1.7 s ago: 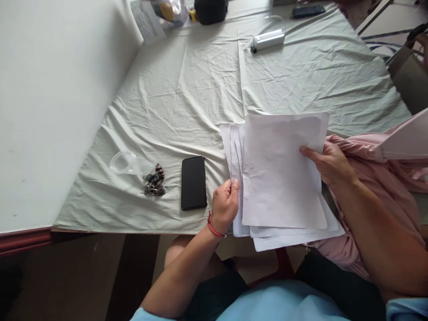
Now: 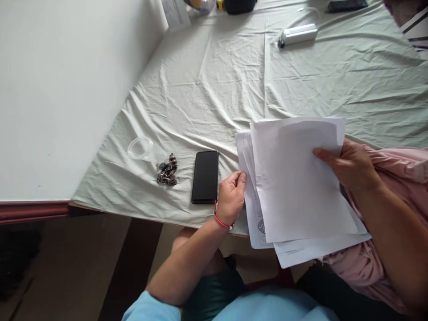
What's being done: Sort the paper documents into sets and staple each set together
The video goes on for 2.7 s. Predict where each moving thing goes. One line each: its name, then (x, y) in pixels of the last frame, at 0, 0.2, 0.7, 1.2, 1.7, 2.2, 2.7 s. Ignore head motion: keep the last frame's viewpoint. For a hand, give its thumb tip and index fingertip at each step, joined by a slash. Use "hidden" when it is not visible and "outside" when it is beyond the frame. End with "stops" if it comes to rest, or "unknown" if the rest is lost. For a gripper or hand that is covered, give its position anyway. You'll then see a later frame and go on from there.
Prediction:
stack of white paper documents: (299, 185) (297, 180) (299, 174) (298, 179) (297, 184) (299, 181) (302, 181)
left hand: (247, 172)/(248, 185) (246, 172)/(244, 188) (245, 172)/(245, 188) (243, 172)/(242, 190) (244, 172)/(242, 189) (243, 173)/(242, 189) (241, 172)/(239, 189)
right hand: (313, 151)/(312, 147) (316, 147)/(317, 143) (321, 145)/(324, 142) unknown

